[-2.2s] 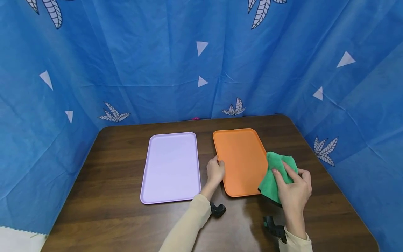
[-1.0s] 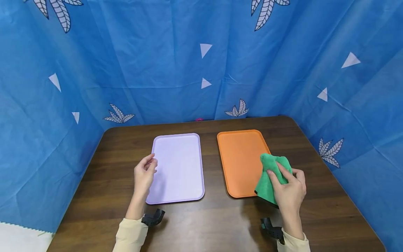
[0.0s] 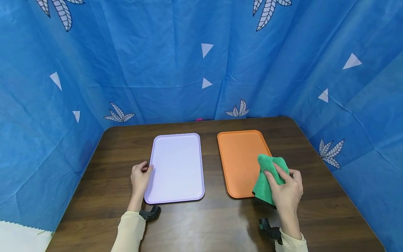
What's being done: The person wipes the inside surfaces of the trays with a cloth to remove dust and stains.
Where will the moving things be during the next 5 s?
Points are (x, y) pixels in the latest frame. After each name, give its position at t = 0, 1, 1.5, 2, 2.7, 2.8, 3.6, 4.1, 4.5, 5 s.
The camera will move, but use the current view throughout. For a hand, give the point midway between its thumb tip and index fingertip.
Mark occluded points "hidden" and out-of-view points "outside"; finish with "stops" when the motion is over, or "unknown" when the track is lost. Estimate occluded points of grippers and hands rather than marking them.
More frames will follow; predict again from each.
lavender plastic tray: (176, 167) (178, 168) (180, 171) (183, 164) (201, 151) (202, 151) (209, 153) (211, 154) stops
green cleaning cloth: (271, 179) (269, 180) (268, 180) (268, 178) (256, 139) (250, 134) (228, 122) (214, 126) (199, 131) (196, 133)
left hand: (147, 166) (150, 167) (150, 164) (151, 157) (164, 143) (165, 143) (173, 146) (177, 147) stops
right hand: (273, 170) (269, 171) (268, 171) (269, 168) (253, 127) (248, 122) (222, 108) (207, 112) (190, 119) (186, 122)

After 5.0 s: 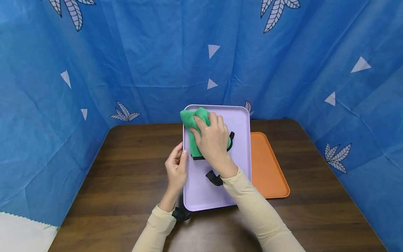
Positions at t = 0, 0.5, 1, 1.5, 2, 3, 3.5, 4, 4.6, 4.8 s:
green cleaning cloth: (201, 133) (212, 131) (231, 128) (232, 131) (216, 137) (198, 147) (216, 144) (229, 142) (226, 144) (220, 145)
right hand: (191, 122) (202, 120) (225, 115) (228, 118) (210, 125) (189, 137) (207, 134) (224, 130) (221, 132) (214, 133)

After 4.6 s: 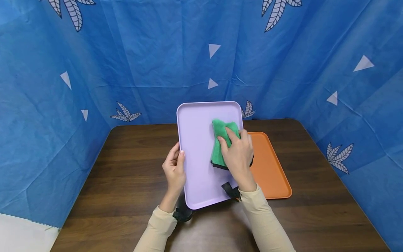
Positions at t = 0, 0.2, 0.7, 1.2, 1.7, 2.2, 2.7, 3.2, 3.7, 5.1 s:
green cleaning cloth: (227, 145) (220, 146) (206, 149) (198, 155) (207, 153) (223, 149) (229, 150) (217, 153) (200, 161) (219, 157)
right hand: (222, 132) (215, 133) (199, 137) (188, 144) (198, 143) (216, 138) (225, 138) (212, 142) (192, 149) (215, 144)

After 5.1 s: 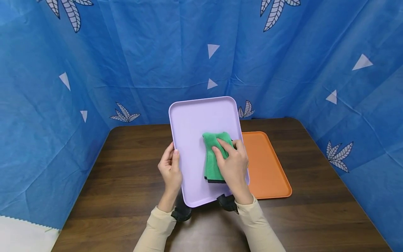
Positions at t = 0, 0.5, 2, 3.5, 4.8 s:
green cleaning cloth: (219, 157) (227, 156) (196, 173) (227, 161) (198, 182)
right hand: (215, 144) (226, 142) (185, 162) (225, 147) (187, 171)

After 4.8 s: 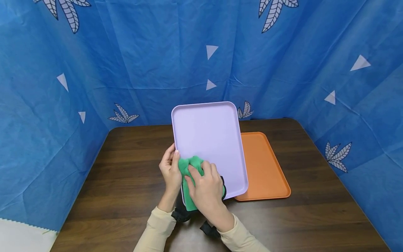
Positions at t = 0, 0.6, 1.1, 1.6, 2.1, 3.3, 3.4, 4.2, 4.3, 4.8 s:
lavender plastic tray: (210, 153) (209, 153) (207, 152) (204, 151) (205, 151) (207, 152) (207, 152) (202, 150) stops
green cleaning cloth: (196, 183) (200, 181) (220, 174) (229, 171) (222, 175) (197, 191) (197, 191) (219, 183) (223, 183) (228, 181)
left hand: (175, 148) (174, 148) (172, 147) (170, 147) (171, 147) (172, 148) (172, 148) (168, 147) stops
right hand: (186, 172) (190, 170) (215, 162) (226, 159) (217, 163) (186, 181) (186, 181) (214, 173) (219, 171) (224, 171)

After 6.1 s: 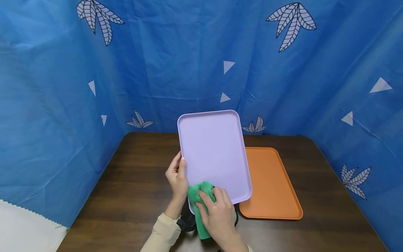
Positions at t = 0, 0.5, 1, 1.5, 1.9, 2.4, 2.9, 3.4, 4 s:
lavender plastic tray: (215, 161) (213, 160) (211, 159) (208, 158) (204, 159) (207, 160) (208, 159) (209, 160) (212, 162)
green cleaning cloth: (207, 209) (206, 207) (211, 203) (228, 196) (235, 192) (234, 196) (225, 201) (210, 210) (203, 216)
left hand: (181, 156) (179, 155) (177, 154) (173, 154) (169, 155) (172, 155) (174, 154) (175, 155) (177, 155)
right hand: (197, 199) (195, 198) (202, 194) (223, 186) (231, 183) (230, 186) (221, 190) (202, 200) (192, 210)

